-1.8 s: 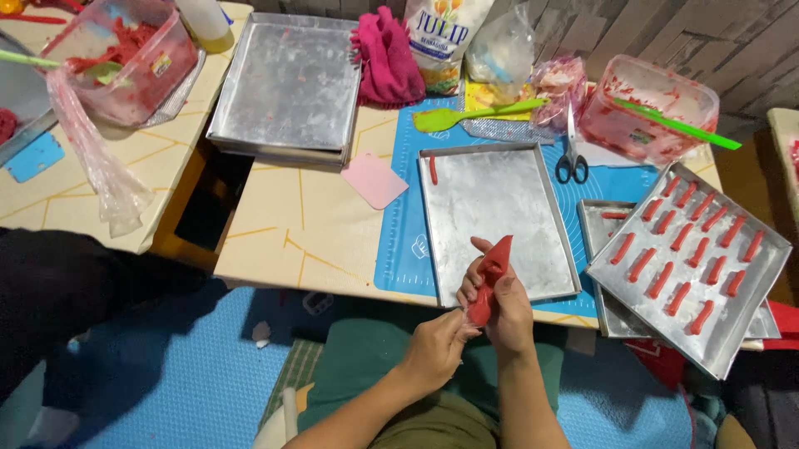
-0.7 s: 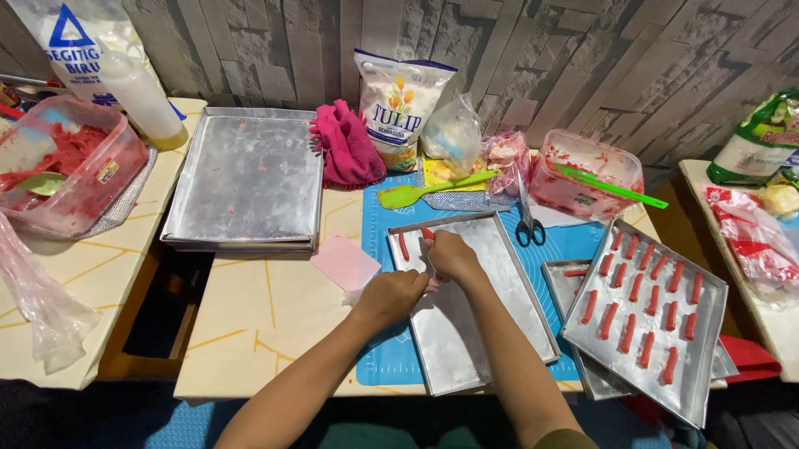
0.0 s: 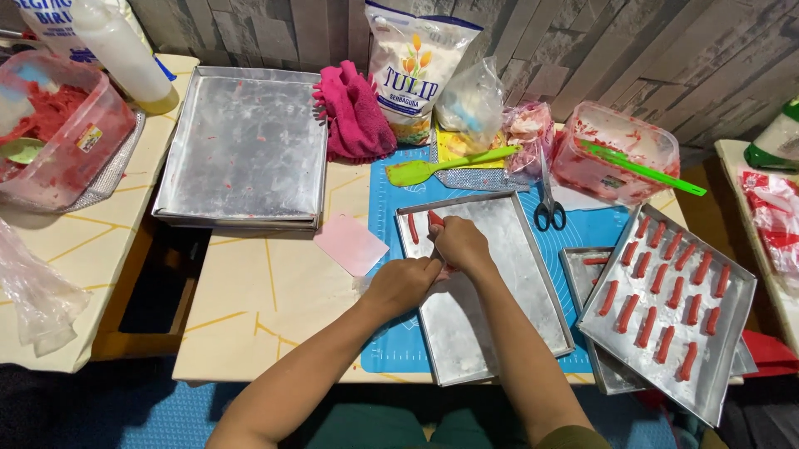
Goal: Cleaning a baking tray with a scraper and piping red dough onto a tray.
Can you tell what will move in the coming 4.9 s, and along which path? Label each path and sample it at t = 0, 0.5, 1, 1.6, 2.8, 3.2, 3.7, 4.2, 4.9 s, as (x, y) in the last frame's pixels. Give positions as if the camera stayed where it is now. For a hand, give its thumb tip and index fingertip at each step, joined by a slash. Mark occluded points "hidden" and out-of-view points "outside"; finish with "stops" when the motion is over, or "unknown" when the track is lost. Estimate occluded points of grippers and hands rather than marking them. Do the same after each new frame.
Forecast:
piping bag with red dough: (441, 243) (437, 237) (436, 238) (440, 255) (446, 267) (446, 267) (447, 268) (446, 268) (498, 243)
left hand: (444, 273)/(430, 273) (444, 275)/(430, 274) (442, 275)/(429, 276) (446, 278)/(433, 278) (450, 285)/(437, 284) (452, 286)/(438, 285) (452, 286)/(437, 286) (451, 285)/(436, 285) (417, 255)/(413, 259)
right hand: (433, 227)/(441, 235) (431, 230)/(440, 240) (431, 232)/(440, 240) (435, 234)/(440, 242) (442, 247)/(445, 249) (446, 250)/(445, 250) (449, 253)/(447, 252) (446, 254)/(447, 252) (499, 200)/(488, 214)

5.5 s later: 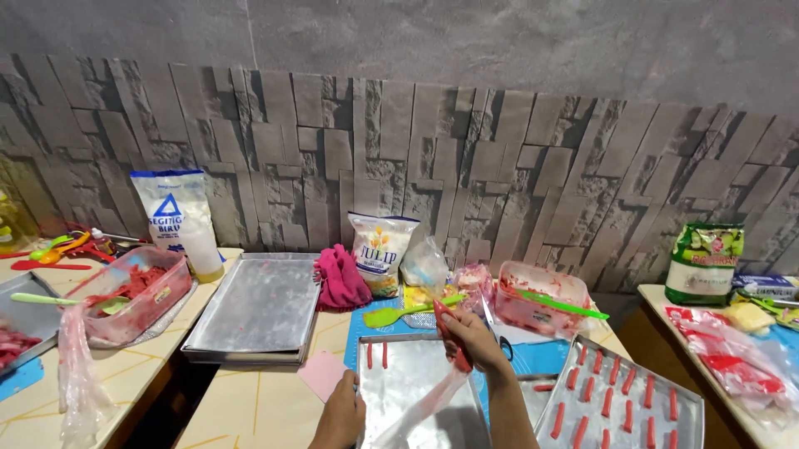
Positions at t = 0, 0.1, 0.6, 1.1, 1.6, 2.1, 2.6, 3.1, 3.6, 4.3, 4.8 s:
piping bag with red dough: (459, 357) (464, 356) (456, 355) (432, 359) (418, 353) (422, 342) (427, 351) (431, 346) (434, 349) (437, 354) (435, 367)
metal baking tray with a few dough strips: (419, 402) (413, 397) (405, 410) stops
left hand: (354, 401)/(358, 384) (347, 394)/(349, 379) (392, 327)/(385, 348) (430, 376)/(432, 399) (413, 363)/(410, 384) (413, 374)/(415, 390) (414, 377)/(416, 395) (418, 378)/(416, 398) (418, 382)/(420, 400) (421, 388)/(417, 406) (421, 378)/(414, 410)
right hand: (445, 317)/(442, 332) (448, 317)/(446, 330) (449, 314)/(442, 330) (433, 325)/(424, 338) (426, 333)/(415, 336) (404, 352)/(409, 348) (406, 353)/(414, 356) (410, 354)/(424, 353) (414, 352)/(429, 354) (424, 341)/(427, 355) (441, 328)/(438, 355)

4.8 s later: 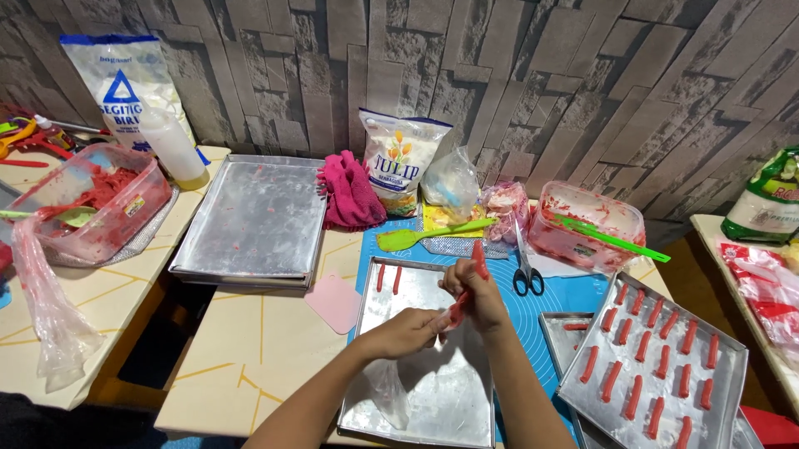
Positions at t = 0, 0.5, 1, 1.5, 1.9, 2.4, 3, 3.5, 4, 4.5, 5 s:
piping bag with red dough: (463, 299) (493, 308) (495, 305) (491, 303) (462, 305) (450, 315) (429, 319) (428, 320) (427, 320) (429, 325) (432, 331)
metal baking tray with a few dough strips: (421, 347) (421, 346) (436, 331) stops
left hand: (448, 313)/(438, 343) (372, 262)/(365, 253) (364, 281)/(360, 261) (390, 262)/(387, 265) (458, 326)/(458, 338) (455, 330)/(453, 344) (428, 331)/(425, 345) (429, 330)/(427, 345) (429, 331)/(427, 346) (428, 336)/(427, 349) (427, 338)/(425, 353)
right hand: (473, 257)/(466, 285) (486, 250)/(479, 258) (483, 250)/(485, 260) (479, 252)/(481, 260) (464, 262)/(451, 254) (433, 284)/(437, 281) (421, 281)/(431, 287) (415, 277)/(426, 290) (414, 277)/(425, 291) (415, 280)/(426, 294) (416, 284)/(424, 300)

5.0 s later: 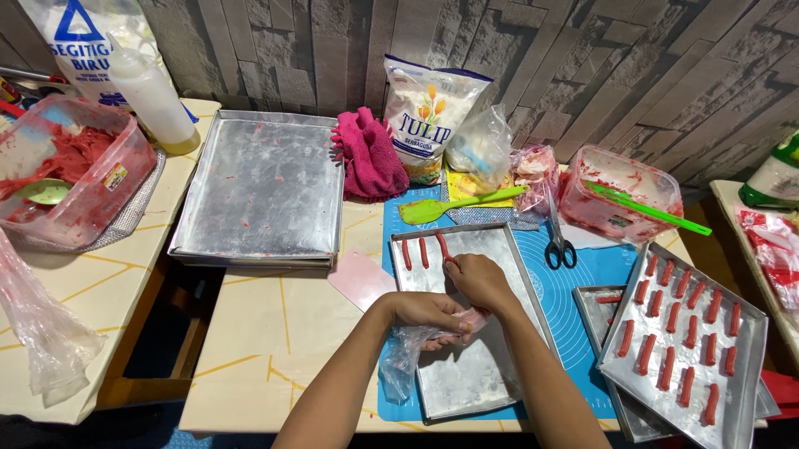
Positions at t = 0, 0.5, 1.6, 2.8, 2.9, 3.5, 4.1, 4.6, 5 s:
piping bag with red dough: (469, 314) (474, 317) (479, 290) (487, 279) (485, 282) (477, 295) stops
left hand: (468, 324)/(464, 338) (467, 326)/(462, 340) (471, 342)/(490, 340) (484, 297)/(481, 314) (487, 299)/(484, 315) (487, 305)/(481, 321) (486, 309)/(480, 321) stops
right hand: (450, 265)/(455, 280) (455, 269)/(459, 286) (470, 255)/(460, 248) (490, 238)/(482, 227) (490, 235)/(480, 232) (472, 247)/(472, 253) (467, 246)/(471, 257) stops

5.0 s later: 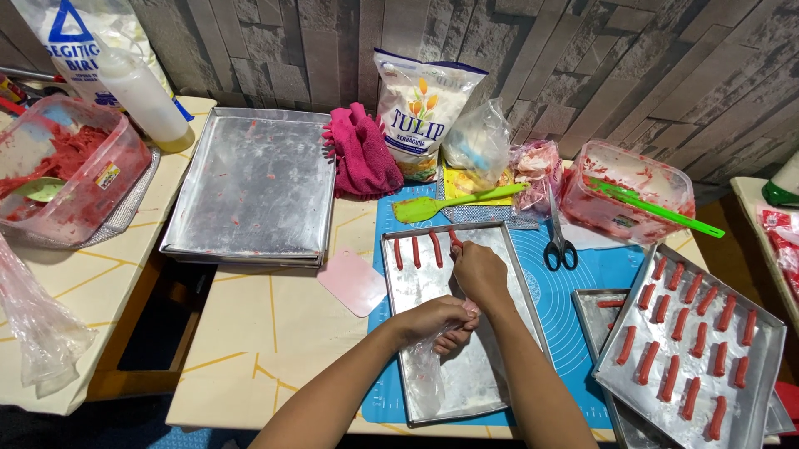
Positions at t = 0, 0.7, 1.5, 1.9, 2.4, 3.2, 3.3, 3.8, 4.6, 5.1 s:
piping bag with red dough: (468, 301) (471, 305) (475, 312) (478, 311) (481, 312) (485, 286) (482, 276) (466, 244) (480, 240) (490, 251)
left hand: (471, 315)/(467, 326) (471, 319)/(466, 328) (471, 325)/(466, 334) (471, 325)/(466, 334) (471, 327)/(466, 335) (466, 327)/(472, 328) (468, 314)/(476, 316) (459, 276)/(458, 285) (465, 282)/(463, 303) (475, 301)/(472, 312)
right hand: (458, 247)/(462, 261) (460, 251)/(464, 265) (462, 261)/(464, 273) (465, 263)/(465, 274) (467, 264)/(466, 273) (481, 239)/(470, 250) (502, 234)/(471, 230) (475, 227)/(467, 217) (462, 250)/(453, 229) (480, 255)/(484, 263)

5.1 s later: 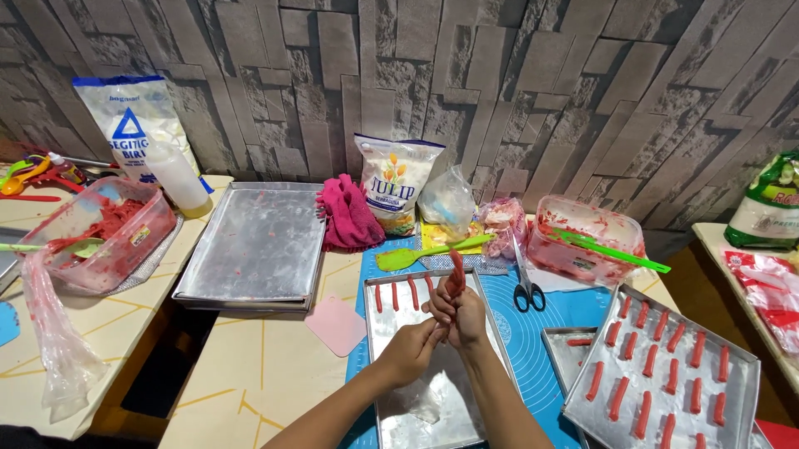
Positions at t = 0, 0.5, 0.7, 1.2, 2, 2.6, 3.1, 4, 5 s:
piping bag with red dough: (453, 287) (460, 296) (461, 303) (464, 308) (474, 316) (465, 336) (461, 340) (460, 340) (465, 347)
left hand: (441, 332)/(439, 343) (443, 339)/(440, 349) (442, 340)/(438, 348) (440, 348)/(437, 349) (457, 347)/(472, 354) (458, 348)/(474, 357) (458, 347)/(471, 359) (459, 346)/(470, 360) (463, 352)/(472, 367)
right hand: (447, 292)/(448, 298) (458, 276)/(450, 279) (464, 299)/(460, 264) (470, 298)/(464, 266) (474, 272)/(465, 262) (458, 291)/(458, 296) (451, 290)/(456, 297) (452, 289)/(457, 300) (455, 300)/(458, 309)

